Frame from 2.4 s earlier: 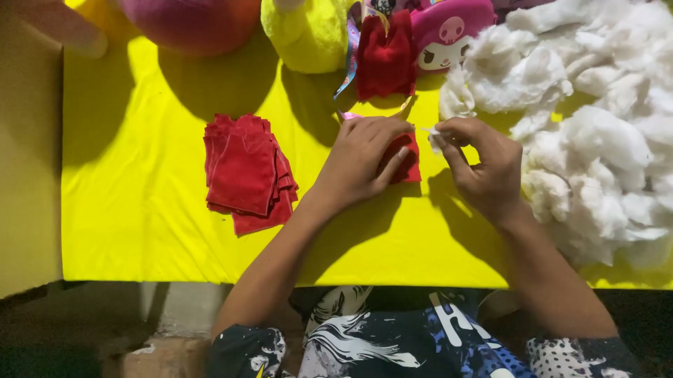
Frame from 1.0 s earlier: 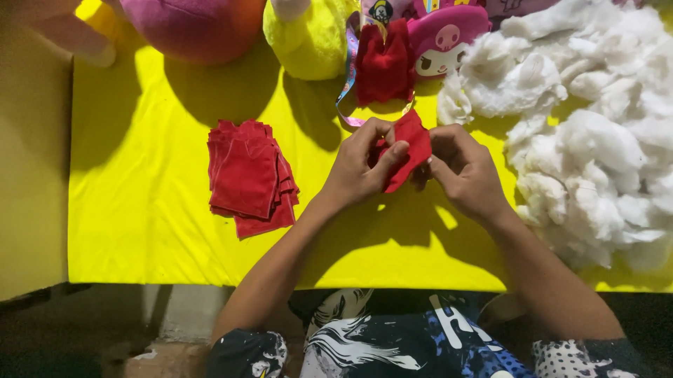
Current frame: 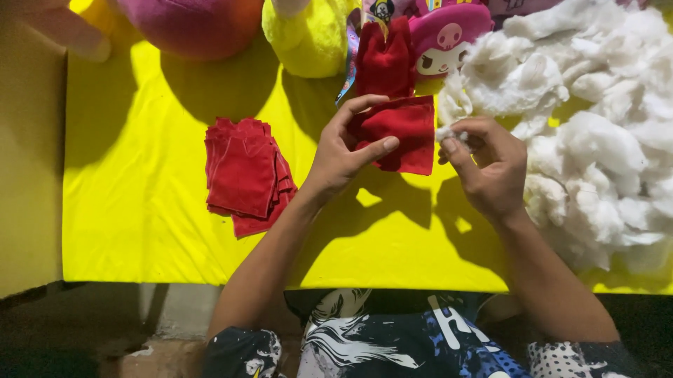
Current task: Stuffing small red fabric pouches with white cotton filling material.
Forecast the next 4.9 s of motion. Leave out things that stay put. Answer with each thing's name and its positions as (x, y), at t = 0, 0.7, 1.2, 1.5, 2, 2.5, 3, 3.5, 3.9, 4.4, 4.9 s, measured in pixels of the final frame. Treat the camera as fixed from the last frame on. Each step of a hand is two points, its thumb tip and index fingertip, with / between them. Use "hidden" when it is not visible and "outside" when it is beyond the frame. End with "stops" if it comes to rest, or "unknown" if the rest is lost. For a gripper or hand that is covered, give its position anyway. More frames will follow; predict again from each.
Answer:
red fabric pouch: (397, 133) (395, 137) (402, 148) (399, 159) (408, 159) (396, 160) (394, 159) (396, 154) (393, 170) (399, 174) (402, 190)
small white cotton tuft: (449, 134) (437, 137) (443, 144) (434, 153) (441, 151) (434, 157) (427, 153) (423, 155) (412, 161) hidden hidden
left hand: (396, 141)/(381, 93) (401, 145)/(392, 102) (402, 148)/(398, 136) (403, 154)/(408, 144) (400, 151)/(412, 140) (404, 156)/(409, 151) (404, 155)/(409, 149) (406, 156)/(411, 140) (403, 154)/(411, 143) (405, 155)/(413, 149) (407, 170)/(419, 165)
right hand: (447, 139)/(447, 131) (428, 147)/(429, 130) (434, 146)/(444, 127) (422, 155)/(431, 148) (435, 150)/(434, 141) (431, 158)/(436, 148) (425, 154)/(423, 147) (419, 156)/(417, 148) (408, 174)/(399, 151) (408, 176)/(405, 164) (392, 207)/(399, 196)

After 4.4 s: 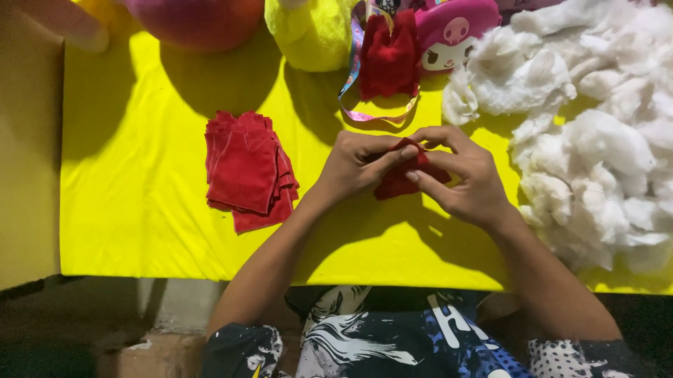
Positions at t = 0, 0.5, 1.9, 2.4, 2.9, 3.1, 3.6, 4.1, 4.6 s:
red fabric pouch: (404, 172) (406, 188) (408, 189) (404, 164) (417, 139) (416, 143) (403, 144) (395, 131) (394, 130)
left hand: (410, 153)/(418, 146) (411, 168)/(424, 163) (417, 158)/(415, 161) (389, 129)/(396, 148) (409, 153)/(412, 134) (410, 156)/(412, 137) (409, 153)/(404, 129) (394, 134)/(384, 105) (394, 131)/(384, 103)
right hand: (413, 174)/(409, 162) (396, 205)/(403, 194) (405, 194)/(418, 186) (421, 175)/(414, 176) (419, 173)/(413, 162) (419, 172)/(415, 165) (421, 167)/(415, 158) (453, 125)/(455, 111) (459, 123)/(457, 105)

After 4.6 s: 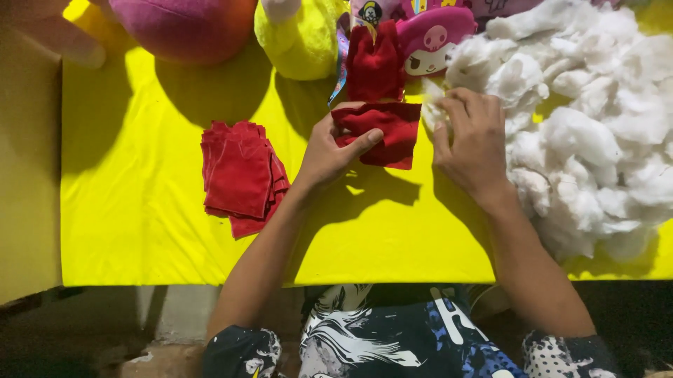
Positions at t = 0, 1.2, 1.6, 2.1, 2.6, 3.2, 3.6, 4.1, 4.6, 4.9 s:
red fabric pouch: (380, 132) (379, 132) (379, 131) (376, 126) (381, 129) (382, 132) (389, 134) (394, 135) (401, 159) (394, 165)
small white cotton tuft: (434, 105) (499, 93) (430, 132) (434, 124) (429, 127) (428, 131) (435, 127) (434, 125) (410, 142) (400, 147)
left hand: (380, 133)/(369, 107) (375, 130)/(369, 110) (373, 130)/(365, 103) (374, 127)/(362, 102) (384, 133)/(374, 108) (384, 134)/(376, 116) (393, 139)/(381, 122) (406, 153)/(398, 128) (397, 147)/(405, 134) (394, 146)/(403, 138)
right hand: (441, 123)/(438, 106) (485, 107)/(488, 100) (436, 130)/(425, 121) (434, 131)/(440, 121) (425, 133)/(437, 111) (418, 141)/(427, 122) (419, 134)/(435, 113) (419, 138)/(447, 108) (410, 153)/(417, 136) (409, 154)/(406, 145)

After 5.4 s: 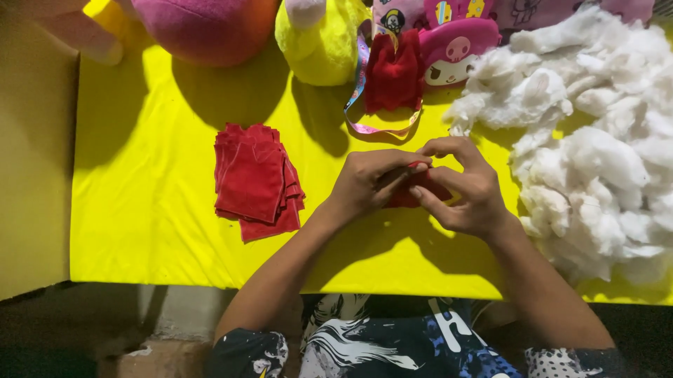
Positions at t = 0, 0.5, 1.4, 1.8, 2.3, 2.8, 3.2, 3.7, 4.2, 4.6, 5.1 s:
red fabric pouch: (414, 187) (409, 206) (408, 204) (408, 203) (401, 203) (396, 203) (391, 194) (390, 200) (387, 190) stops
small white cotton tuft: (463, 114) (463, 114) (463, 114) (463, 114) (463, 114) (463, 114) (463, 114) (461, 118) (442, 142) (426, 162) (412, 173)
left hand: (418, 166)/(428, 161) (421, 181)/(436, 176) (417, 178)/(434, 173) (414, 175)/(433, 169) (413, 169)/(416, 167) (411, 165)/(404, 173) (406, 157)/(398, 170) (411, 172)/(402, 174) (415, 171)/(406, 155) (416, 172)/(420, 153) (411, 161)/(416, 151)
right hand: (414, 188)/(421, 184) (402, 211)/(404, 207) (403, 211)/(409, 210) (404, 209)/(408, 208) (415, 201)/(414, 197) (433, 194)/(408, 190) (454, 151)/(443, 150) (459, 140)/(457, 125) (468, 138)/(463, 136) (434, 165)/(432, 147) (428, 168)/(424, 159)

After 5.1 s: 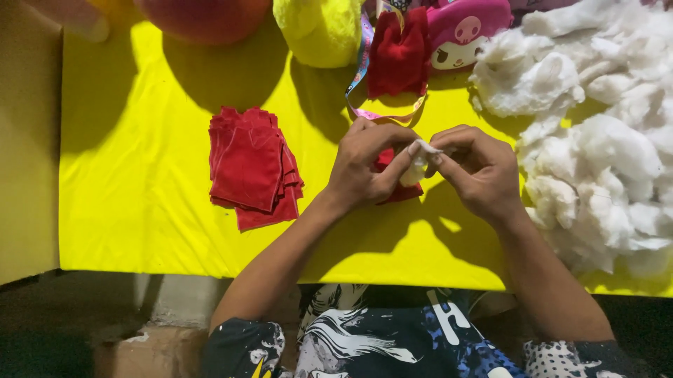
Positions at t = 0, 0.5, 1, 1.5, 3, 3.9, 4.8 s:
small white cotton tuft: (417, 161) (415, 149) (413, 151) (422, 158) (382, 158) (422, 136) (425, 142)
oblong white cotton scrap: hidden hidden hidden hidden (452, 130) hidden (457, 93)
left hand: (418, 148)/(424, 138) (412, 127)/(412, 126) (409, 127)/(409, 127) (418, 152)/(422, 138) (378, 110)/(386, 109) (401, 144)/(419, 125) (403, 172)/(402, 138)
right hand: (434, 157)/(430, 147) (435, 158)/(431, 152) (431, 167)/(429, 165) (470, 137)/(465, 131) (450, 136)/(463, 110) (488, 106)/(505, 72) (429, 146)/(427, 139)

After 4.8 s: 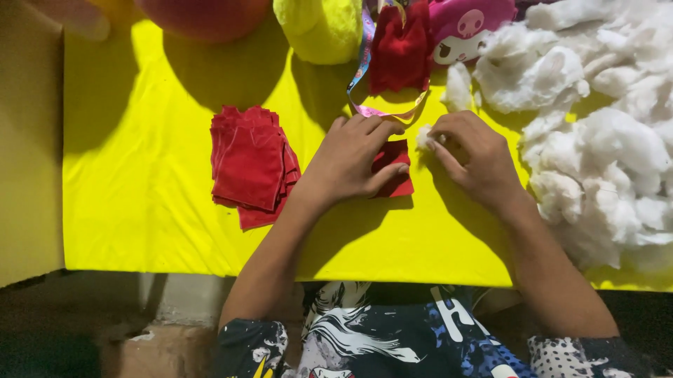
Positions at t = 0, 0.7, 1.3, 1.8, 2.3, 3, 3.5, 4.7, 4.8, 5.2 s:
red fabric pouch: (385, 169) (392, 174) (392, 174) (392, 174) (384, 162) (399, 151) (399, 154) (402, 166) (401, 166) (410, 180)
small white cotton tuft: (426, 138) (426, 150) (440, 137) (435, 131) (439, 135) (441, 139) (436, 146) (423, 156) (423, 156) hidden
left hand: (404, 168)/(403, 134) (414, 144)/(427, 140) (423, 145)/(435, 144) (406, 156)/(402, 122) (398, 168)/(392, 137) (407, 161)/(411, 129) (411, 159)/(416, 130) (410, 143)/(419, 139) (411, 141)/(421, 137) (414, 154)/(430, 148)
right hand: (430, 143)/(428, 135) (429, 149)/(424, 139) (442, 135)/(451, 122) (438, 134)/(444, 114) (436, 142)/(440, 118) (435, 144)/(446, 125) (432, 148)/(429, 134) (426, 153)/(417, 149) (423, 163)/(413, 148) (410, 185)/(405, 183)

